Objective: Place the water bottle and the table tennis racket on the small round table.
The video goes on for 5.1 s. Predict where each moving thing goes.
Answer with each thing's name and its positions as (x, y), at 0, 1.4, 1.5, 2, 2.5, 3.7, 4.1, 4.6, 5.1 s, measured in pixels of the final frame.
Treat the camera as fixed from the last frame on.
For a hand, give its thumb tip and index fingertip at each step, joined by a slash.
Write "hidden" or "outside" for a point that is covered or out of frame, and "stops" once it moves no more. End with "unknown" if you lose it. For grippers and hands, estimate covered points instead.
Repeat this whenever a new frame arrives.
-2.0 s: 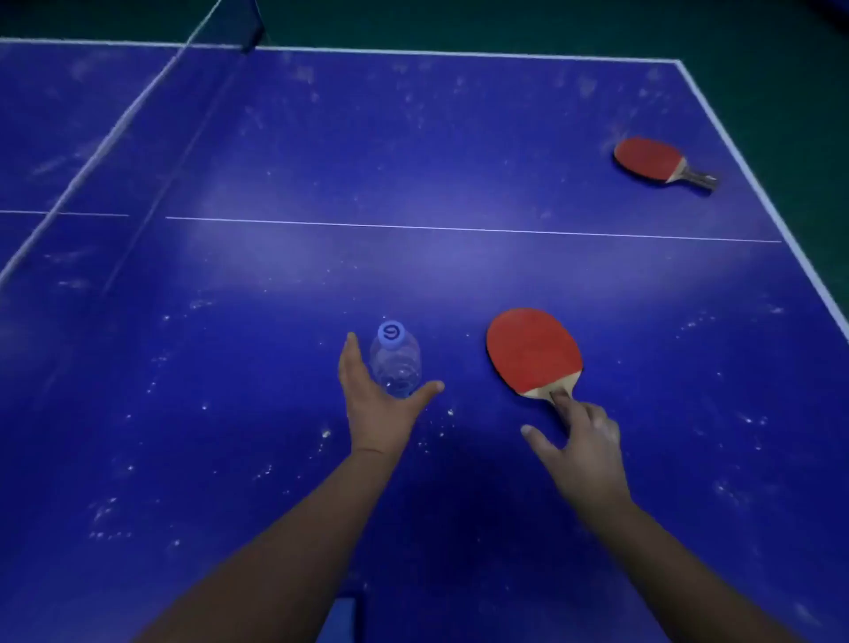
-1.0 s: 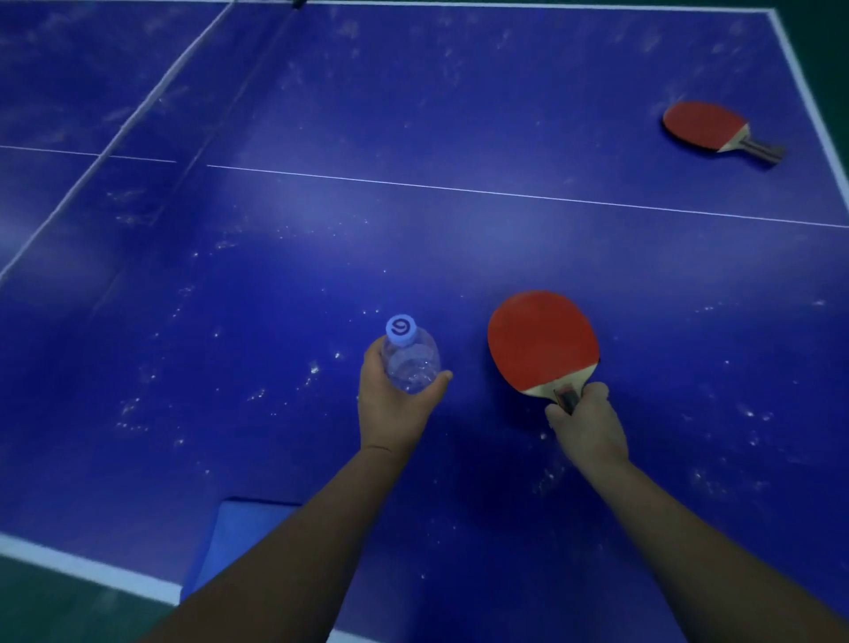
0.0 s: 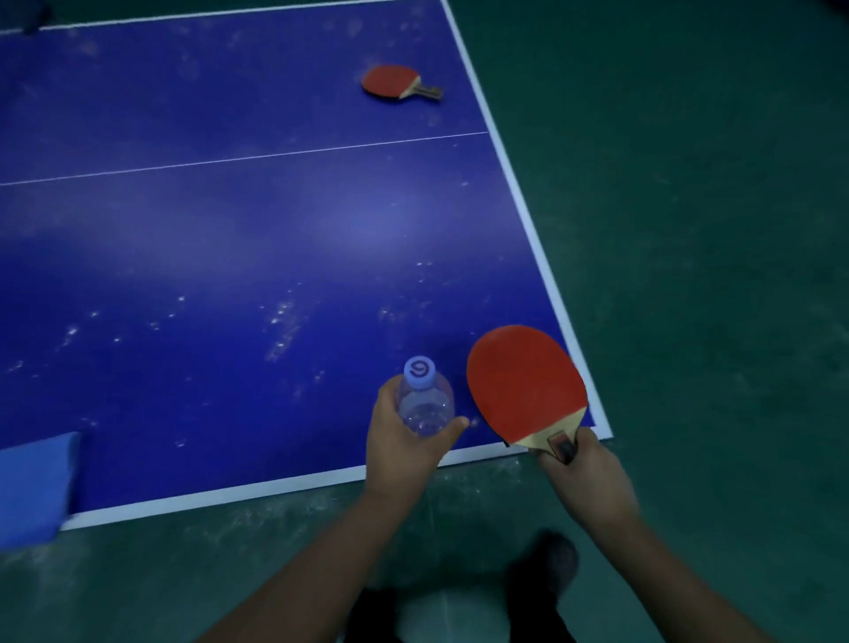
clear water bottle with blue cap: (424, 398) (586, 162) (579, 145) (518, 83) (425, 66) (406, 62) (496, 28) (724, 13) outside
red table tennis racket: (529, 392) (628, 146) (614, 131) (524, 68) (426, 59) (411, 58) (523, 27) (770, 33) outside
red table tennis racket: (395, 82) (395, 82) (395, 82) (395, 82) (395, 82) (394, 89) (491, 54) (719, 48) outside
left hand: (470, 419)/(419, 377) (615, 165)/(579, 153) (604, 148)/(572, 135) (535, 82)/(509, 74) (443, 61)/(414, 61) (425, 56)/(396, 59) (519, 29)/(490, 23) (745, 24)/(723, 10) outside
right hand: (537, 447)/(565, 453) (655, 180)/(673, 171) (640, 162)/(657, 152) (548, 91)/(560, 87) (445, 77)/(456, 76) (437, 82)/(444, 78) (543, 60)/(551, 55) (765, 75)/(779, 74) outside

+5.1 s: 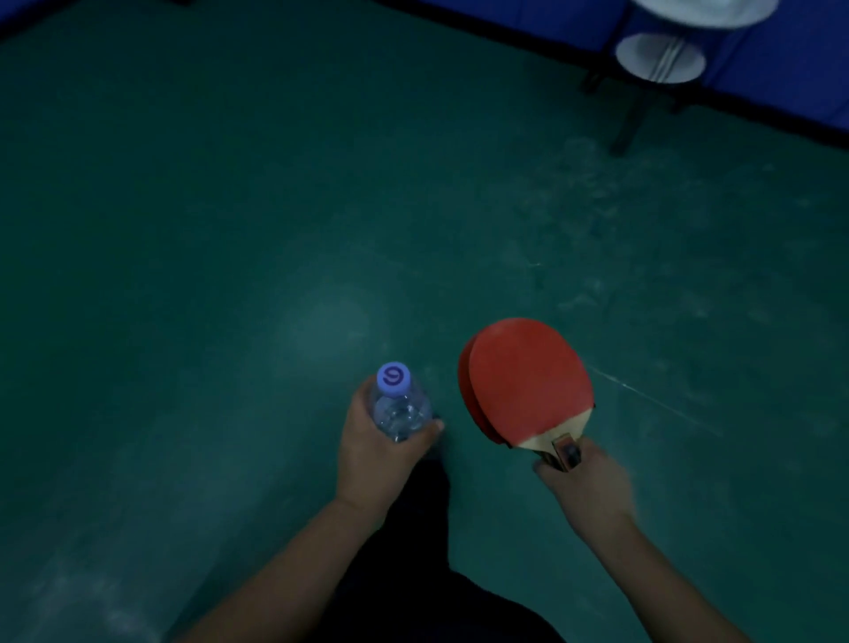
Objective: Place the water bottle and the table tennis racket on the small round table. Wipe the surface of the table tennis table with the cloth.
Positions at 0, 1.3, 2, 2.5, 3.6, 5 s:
clear water bottle with blue cap: (399, 403) (639, 55) outside outside outside outside
red table tennis racket: (532, 388) (759, 26) outside outside outside outside
red table tennis racket: (468, 390) (701, 48) outside outside outside outside
left hand: (441, 427)/(397, 389) (678, 39)/(657, 21) outside outside outside outside
right hand: (537, 462)/(562, 469) (752, 77)/(769, 73) outside outside outside outside

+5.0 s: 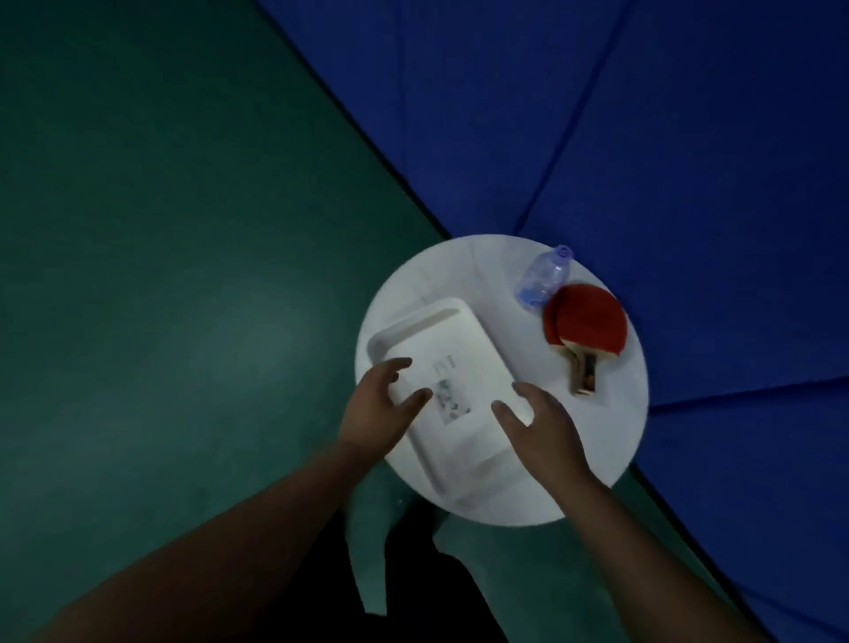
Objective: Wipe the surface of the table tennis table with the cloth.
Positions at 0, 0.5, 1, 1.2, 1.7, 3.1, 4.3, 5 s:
left hand: (429, 392)/(410, 362) outside outside unknown
right hand: (494, 403)/(511, 383) outside/(169, 620) outside outside unknown

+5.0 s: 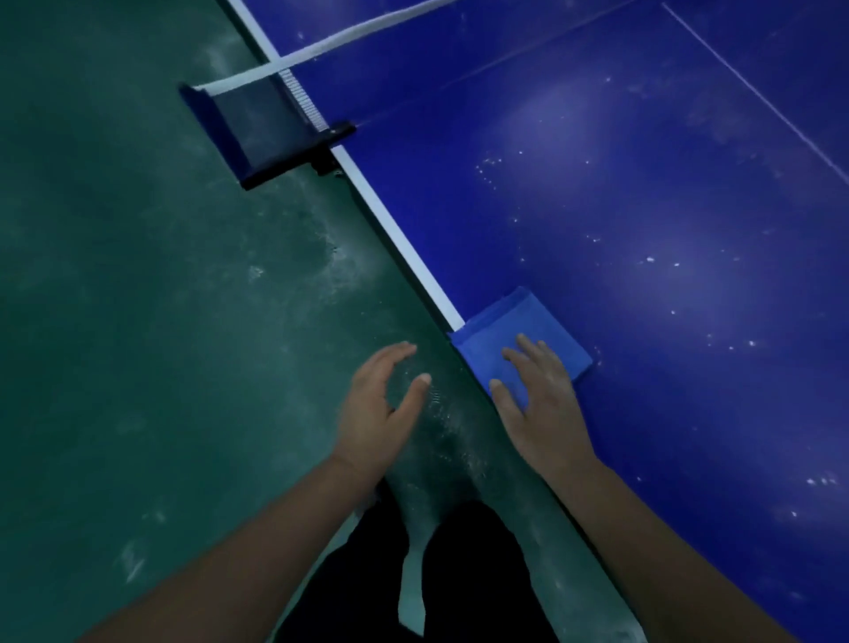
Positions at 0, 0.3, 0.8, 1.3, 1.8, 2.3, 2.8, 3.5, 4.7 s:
folded blue cloth: (520, 345) (530, 334) (519, 230) (544, 235) (602, 214) (552, 158) (543, 167) (423, 190) (628, 257)
left hand: (423, 376)/(418, 349) (439, 280)/(427, 255) (406, 220)/(391, 193) (402, 222)/(392, 191) (383, 200)/(378, 181) (378, 195)/(370, 179) (348, 175)/(341, 156) (334, 172)/(324, 149) (445, 183)/(446, 155)
right hand: (494, 384)/(502, 351) (491, 340)/(505, 317) (483, 231)/(499, 209) (509, 229)/(526, 210) (571, 193)/(596, 182) (524, 147)/(541, 128) (515, 149)/(536, 132) (391, 201)/(393, 177) (603, 226)/(632, 220)

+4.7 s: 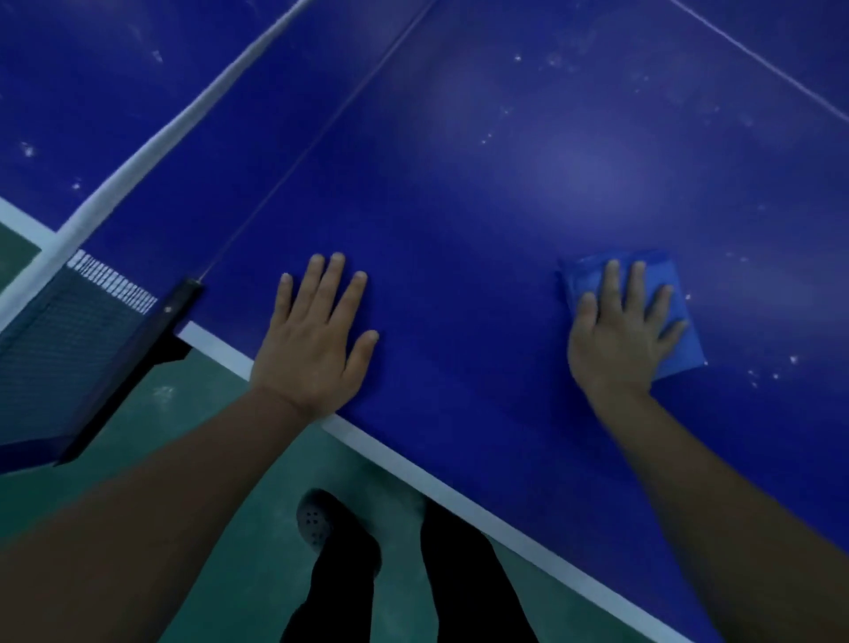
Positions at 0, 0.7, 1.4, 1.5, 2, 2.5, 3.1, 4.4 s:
folded blue cloth: (631, 317) (473, 337) (657, 459) (573, 444) (501, 420) (489, 319) (566, 227) (505, 142)
left hand: (372, 326)/(352, 272) (365, 329)/(353, 273) (368, 330)/(353, 272) (367, 330)/(353, 272) (366, 330)/(351, 271) (365, 327)/(353, 271) (358, 325)/(350, 274) (342, 298)/(328, 260)
right hand: (594, 295)/(619, 265) (427, 357)/(433, 313) (632, 411)/(674, 404) (528, 412)/(562, 387) (450, 416)/(475, 378) (438, 328)/(454, 287) (520, 231)/(538, 199) (462, 145)/(473, 108)

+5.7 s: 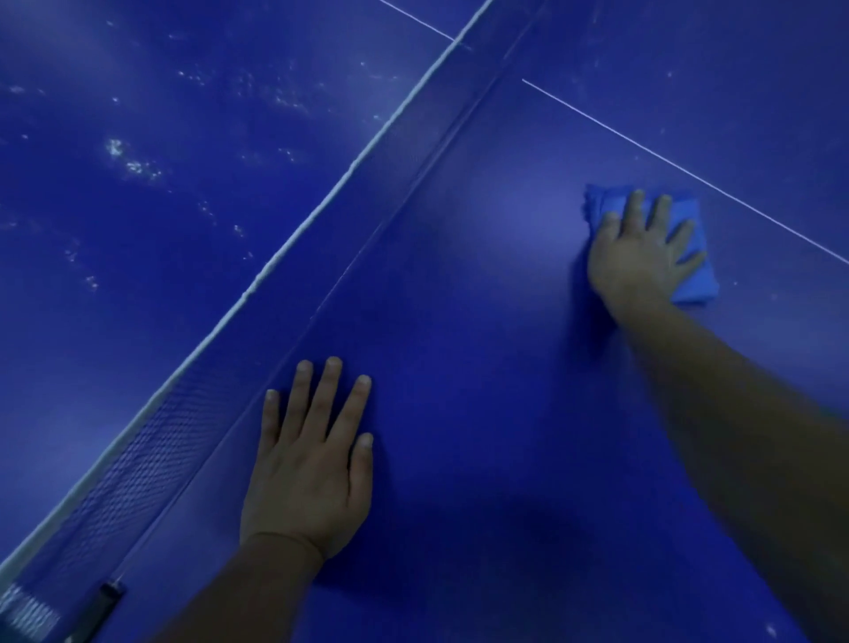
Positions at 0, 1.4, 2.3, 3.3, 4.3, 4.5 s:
folded blue cloth: (650, 245) (484, 189) (527, 120) (748, 239) (758, 273) (715, 343)
left hand: (362, 434)/(357, 380) (428, 307)/(420, 260) (427, 314)/(419, 273) (430, 311)/(419, 265) (442, 309)/(428, 265) (445, 309)/(436, 264)
right hand: (615, 217)/(644, 196) (447, 206)/(438, 172) (489, 118)/(492, 89) (723, 202)/(754, 191) (716, 281)/(724, 253) (675, 364)/(661, 326)

